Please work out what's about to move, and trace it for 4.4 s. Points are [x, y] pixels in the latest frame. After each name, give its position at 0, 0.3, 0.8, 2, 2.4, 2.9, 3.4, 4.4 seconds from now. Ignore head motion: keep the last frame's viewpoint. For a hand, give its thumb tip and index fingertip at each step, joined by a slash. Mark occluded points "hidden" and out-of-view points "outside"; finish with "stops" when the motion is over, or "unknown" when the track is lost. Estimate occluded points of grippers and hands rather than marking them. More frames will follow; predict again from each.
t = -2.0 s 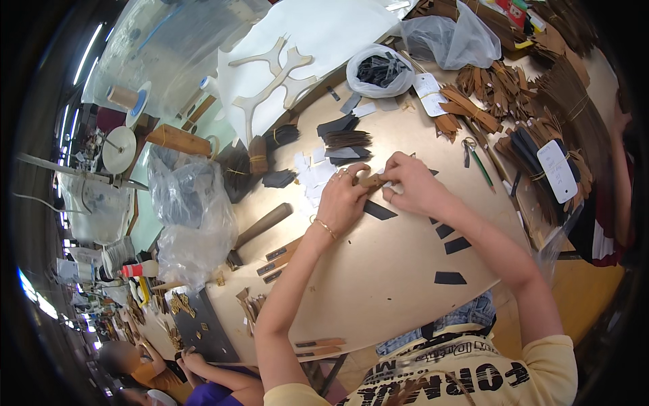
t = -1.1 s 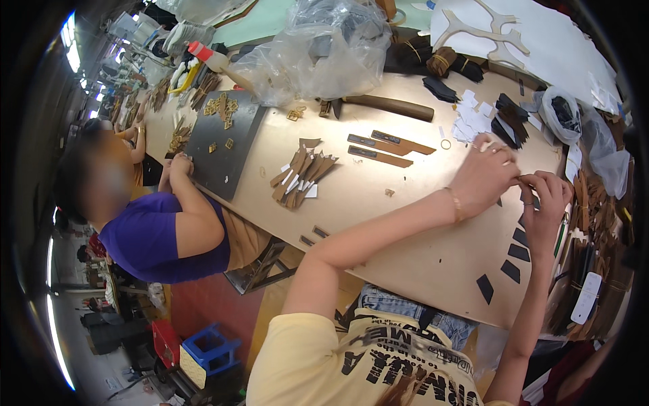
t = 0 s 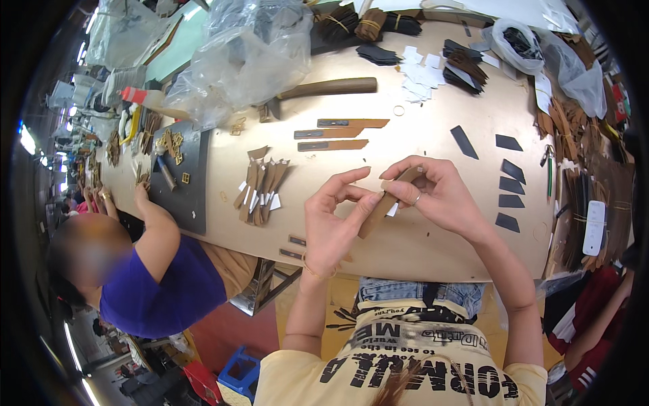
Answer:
brown leather strip with white tab: [386, 202] [399, 201] [416, 201] hidden hidden hidden hidden hidden
brown leather strip: [300, 242] [300, 242] [300, 242] [403, 209] [499, 229] [489, 229] [511, 146] [496, 147]
brown leather strip: [294, 255] [294, 255] [294, 255] [308, 239] [360, 197] stops
left hand: [374, 195]/[367, 169] [385, 200]/[378, 173] [396, 217]/[392, 209] [350, 245]/[322, 219] [480, 219]/[482, 184] [462, 233]/[467, 223] [486, 146]/[483, 136] [475, 147]/[472, 142]
right hand: [385, 187]/[382, 178] [397, 208]/[389, 180] [406, 218]/[405, 165] [426, 227]/[426, 216] [513, 237]/[506, 238] [516, 222]/[500, 218] [511, 151]/[510, 150] [504, 147]/[511, 140]

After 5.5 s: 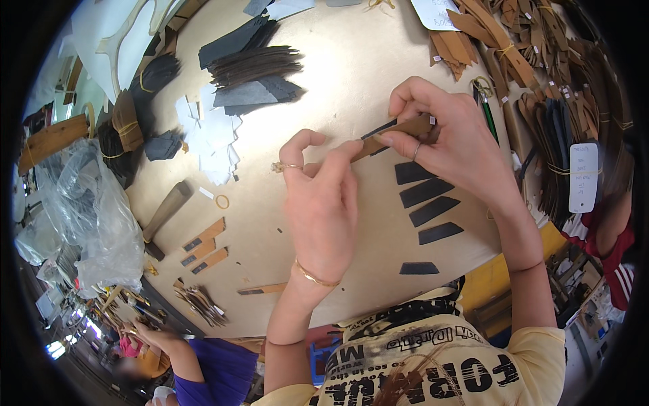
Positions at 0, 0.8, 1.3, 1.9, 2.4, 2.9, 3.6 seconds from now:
brown leather strip: [377, 143] [376, 138] [376, 138] [381, 122] [390, 120] [383, 167] [390, 270]
black angled piece: [379, 130] [379, 130] [379, 130] [379, 130] [379, 130] [394, 124] [410, 149]
left hand: [344, 169]/[354, 147] [350, 178]/[357, 146] [349, 178]/[358, 146] [350, 159]/[361, 139] [356, 143]/[379, 116] [353, 126]/[378, 110] [393, 246]/[410, 220]
right hand: [391, 136]/[403, 114] [424, 118]/[430, 83] [419, 116]/[430, 78] [426, 89]/[423, 70] [417, 123]/[420, 112] [404, 196]/[402, 191] [412, 292]/[415, 281]

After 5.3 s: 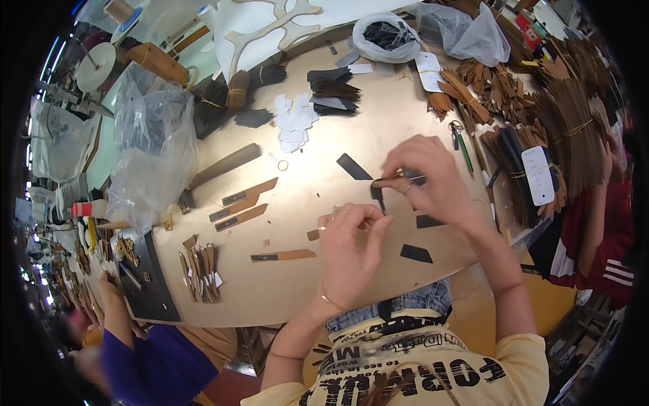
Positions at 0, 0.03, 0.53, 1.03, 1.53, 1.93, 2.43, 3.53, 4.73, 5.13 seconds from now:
brown leather strip: [315, 234] [315, 234] [315, 234] [341, 222] [356, 226] [356, 226] [356, 226] [362, 223] [356, 220] [395, 276]
black angled piece: [411, 177] [418, 170] [395, 125] stops
small narrow dark strip: [379, 199] [377, 202] [348, 249] [313, 252] [341, 257] [349, 260] [339, 238] [342, 236] [342, 231] hidden
left hand: [385, 226]/[381, 223] [388, 232]/[383, 227] [344, 260]/[340, 257] [310, 261]/[304, 256] [331, 269]/[330, 264] [347, 268]/[339, 262] [333, 247]/[330, 246] [339, 245]/[335, 242] [325, 242]/[328, 238] [371, 288]/[373, 280]
right hand: [391, 170]/[397, 162] [394, 166]/[401, 157] [378, 182]/[379, 160] [367, 226]/[362, 211] [392, 240]/[377, 222] [365, 259]/[359, 232] [351, 233]/[349, 215] [363, 233]/[352, 224] [412, 227]/[416, 199] [408, 281]/[401, 260]

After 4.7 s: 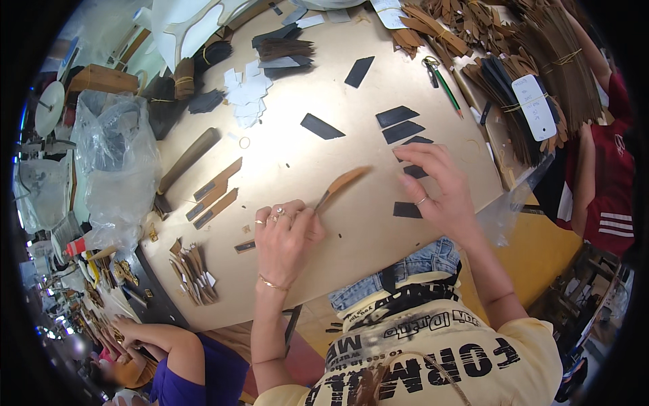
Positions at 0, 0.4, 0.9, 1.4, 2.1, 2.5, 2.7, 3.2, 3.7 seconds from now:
brown leather strip: [338, 185] [391, 241] [428, 223] [425, 205] [408, 208] [386, 190] [334, 187] [308, 194] [321, 207]
black angled piece: [359, 71] [359, 71] [359, 71] [359, 71] [359, 71] [359, 71] [359, 71] [383, 95] [385, 95]
black angled piece: [321, 127] [321, 127] [321, 127] [321, 127] [321, 127] [321, 127] [321, 127] [321, 127] [328, 161]
black angled piece: [408, 210] [408, 210] [412, 210] [418, 192] stops
left hand: [308, 216]/[309, 211] [367, 258]/[367, 250] [389, 231]/[398, 215] [409, 209]/[409, 199] [398, 219]/[393, 213] [373, 204]/[370, 198] [331, 202]/[330, 195] [303, 214]/[302, 210] [314, 234]/[312, 225]
right hand: [400, 183]/[398, 150] [406, 245]/[395, 222] [452, 239]/[437, 188] [446, 218]/[428, 154] [436, 224]/[408, 162] [412, 185]/[399, 165] [386, 104]/[378, 86] [390, 102]/[386, 85] [348, 170]/[338, 155]

